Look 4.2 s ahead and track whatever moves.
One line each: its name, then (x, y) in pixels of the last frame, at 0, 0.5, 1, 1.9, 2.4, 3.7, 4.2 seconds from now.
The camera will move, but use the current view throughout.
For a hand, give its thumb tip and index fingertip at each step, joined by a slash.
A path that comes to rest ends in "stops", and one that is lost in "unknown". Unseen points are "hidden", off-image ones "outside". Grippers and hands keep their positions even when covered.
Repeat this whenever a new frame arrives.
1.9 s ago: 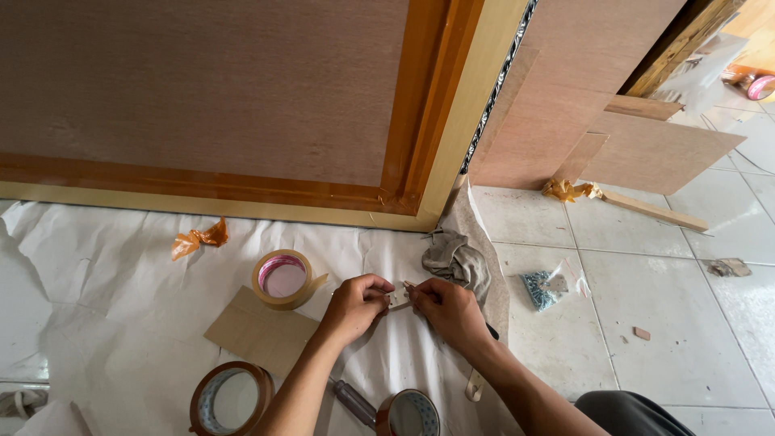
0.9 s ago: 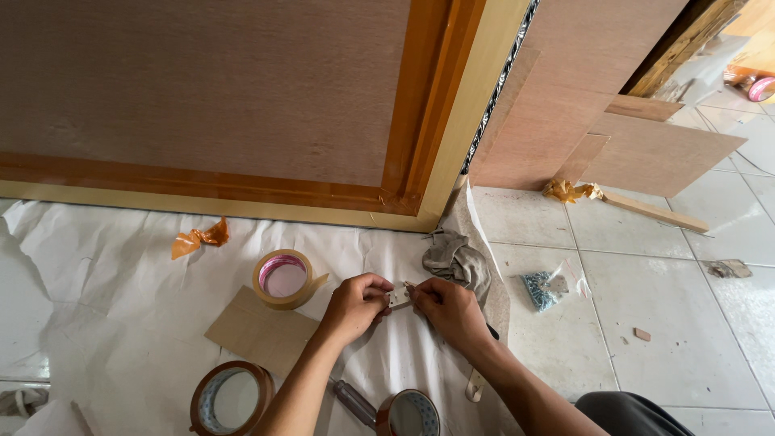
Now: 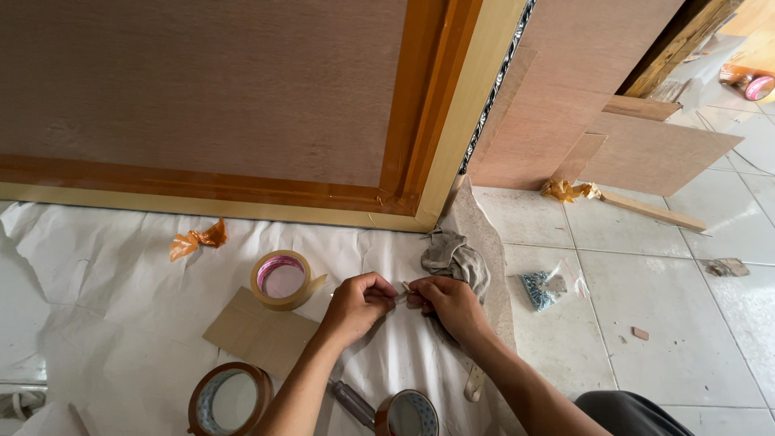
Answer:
metal hanger bracket: (398, 297) (393, 293) (366, 307) (365, 262) (369, 261) (364, 266) (370, 263)
metal hanger bracket: (406, 294) (407, 295) (405, 316) (395, 319) stops
pliers with black and orange handles: hidden hidden (426, 305) (402, 298) (400, 297) (398, 302) (408, 303)
left hand: (391, 305)/(395, 294) (388, 297)/(391, 283) (364, 323)/(363, 297) (357, 258)/(359, 258) (361, 258)/(362, 255) (387, 279)/(386, 257) (383, 264)/(394, 267)
right hand: (414, 286)/(404, 287) (419, 298)/(409, 281) (424, 311)/(424, 309) (401, 309)/(414, 335) (401, 311)/(402, 323) (390, 312)/(418, 333) (409, 324)/(401, 316)

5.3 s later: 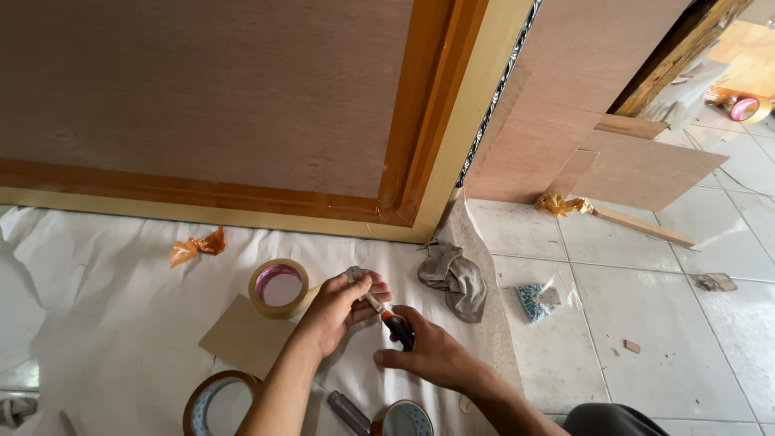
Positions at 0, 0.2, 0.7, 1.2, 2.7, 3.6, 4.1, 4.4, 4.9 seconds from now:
metal hanger bracket: (357, 276) (363, 272) (363, 276) (361, 271) (404, 302) (403, 301) (396, 298) (401, 300) (401, 304)
pliers with black and orange handles: (387, 316) (396, 317) (395, 316) (396, 317) (456, 321) (432, 294) (433, 311) (430, 351) (417, 349)
left hand: (369, 277)/(380, 279) (375, 273)/(387, 281) (368, 265)/(380, 278) (368, 263)/(384, 277) (491, 362)/(473, 346) (466, 305)/(466, 309) (452, 335)/(446, 320) (389, 312)/(381, 300) (400, 297)/(408, 293)
right hand: (376, 358)/(392, 312) (403, 342)/(413, 349) (392, 334)/(403, 354) (396, 334)/(400, 353) (432, 301)/(467, 338) (416, 290)/(440, 288) (416, 291)/(454, 319) (422, 337)/(428, 378) (418, 377)/(403, 367)

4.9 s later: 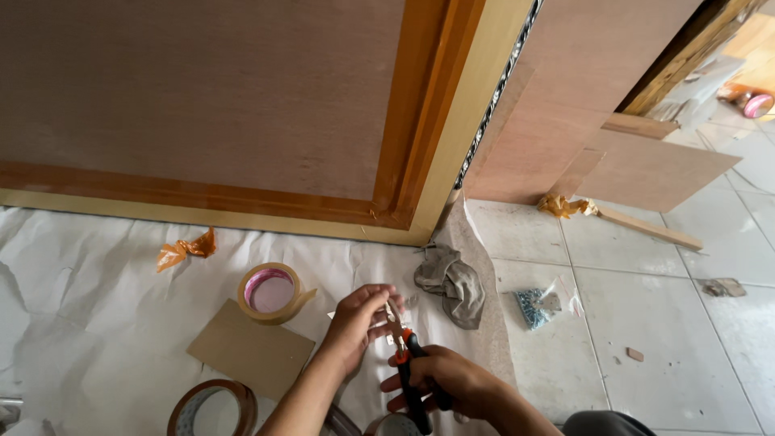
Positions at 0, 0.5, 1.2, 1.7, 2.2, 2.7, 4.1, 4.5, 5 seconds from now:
metal hanger bracket: (389, 303) (405, 293) (390, 291) (383, 295) (394, 295) (395, 294) (378, 283) (385, 273) (400, 241)
pliers with black and orange handles: (404, 349) (438, 331) (425, 340) (414, 341) (429, 326) (420, 308) (428, 322) (411, 351) (411, 351)
left hand: (387, 295)/(396, 291) (383, 293)/(389, 275) (392, 288)/(390, 297) (386, 291)/(385, 296) (385, 303)/(389, 304) (471, 368)/(441, 303) (372, 277)/(382, 272) (392, 284)/(387, 255) (364, 268)/(362, 230)
right hand: (405, 378)/(391, 367) (444, 362)/(431, 349) (426, 374)/(421, 370) (424, 375)/(416, 371) (427, 339)/(443, 354) (457, 344)/(466, 337) (447, 326)/(444, 319) (401, 304)/(410, 281) (409, 251)/(411, 252)

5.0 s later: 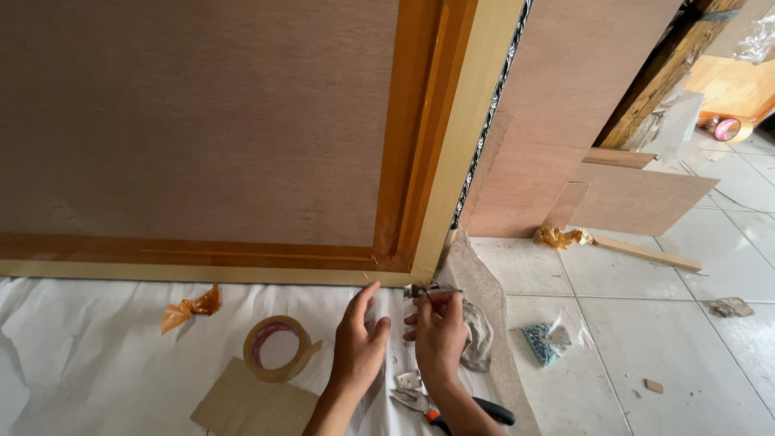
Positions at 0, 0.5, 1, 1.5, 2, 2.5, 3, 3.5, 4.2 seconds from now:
metal hanger bracket: (417, 292) (392, 272) (393, 303) (403, 331) (389, 320) (383, 314) (383, 314) (383, 329) (383, 350)
pliers with black and orange handles: (436, 412) (436, 412) (436, 412) (438, 415) (437, 366) (458, 350) (467, 347) (464, 326) (445, 359)
left hand: (382, 322)/(378, 284) (368, 315)/(369, 289) (386, 306)/(389, 299) (398, 334)/(400, 330) (385, 324)/(381, 327) (377, 319)/(375, 322) (376, 317)/(374, 322) (432, 319)/(452, 364) (343, 289)/(356, 269)
right hand: (426, 302)/(428, 302) (395, 280)/(398, 292) (399, 308)/(407, 314) outside/(458, 421) (448, 359)/(458, 392) (464, 379)/(456, 387) (468, 364)/(467, 393) (473, 329)/(479, 357) (443, 367)/(448, 387)

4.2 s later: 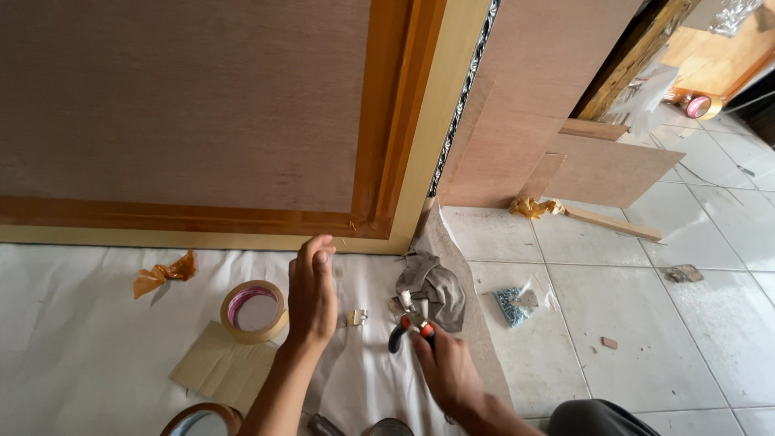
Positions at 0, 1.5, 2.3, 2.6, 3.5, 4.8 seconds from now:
metal hanger bracket: (357, 317) (381, 305) (373, 300) (371, 297) (391, 315) (381, 297)
pliers with black and orange handles: (415, 323) (404, 338) (401, 336) (399, 336) (408, 348) (413, 339)
left hand: (315, 255)/(331, 238) (362, 302)/(378, 300) (378, 285)/(360, 298) (375, 283)/(362, 298) (384, 307)/(377, 324) (356, 311)/(382, 283)
right hand: (414, 331)/(419, 351) (403, 345)/(410, 374) (397, 346)/(397, 368) (398, 346)/(390, 364) (401, 354)/(423, 388) (409, 347)/(427, 376)

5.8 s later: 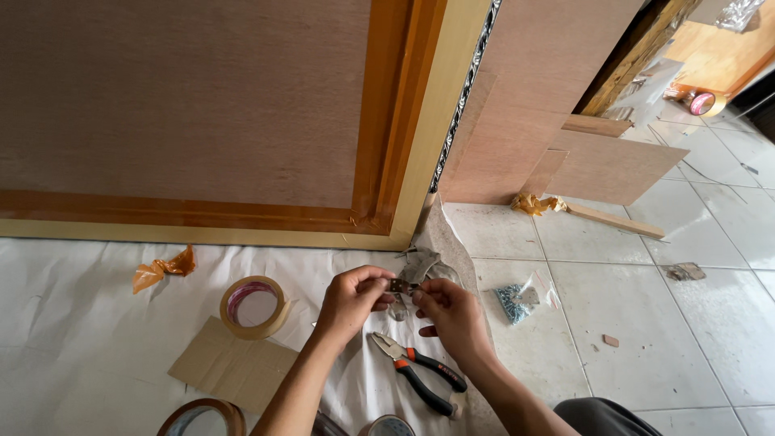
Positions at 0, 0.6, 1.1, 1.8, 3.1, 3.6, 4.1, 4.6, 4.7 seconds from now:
metal hanger bracket: (401, 286) (384, 271) (361, 274) (488, 304) (501, 316) (457, 304) (389, 284) stops
small screw: hidden hidden hidden hidden hidden (493, 291) (412, 312) (385, 288) (386, 288)
left hand: (386, 282)/(396, 279) (357, 283)/(363, 266) (348, 282)/(350, 270) (486, 311)/(479, 298) (495, 326)/(492, 314) (448, 309)/(444, 288) (380, 295)/(377, 293) stops
right hand: (416, 297)/(416, 298) (394, 278)/(395, 276) (390, 300)/(384, 288) (503, 271)/(511, 253) (538, 292)/(534, 295) (493, 285)/(493, 296) (412, 318)/(410, 311) (389, 294)/(389, 288) (388, 292)/(389, 286)

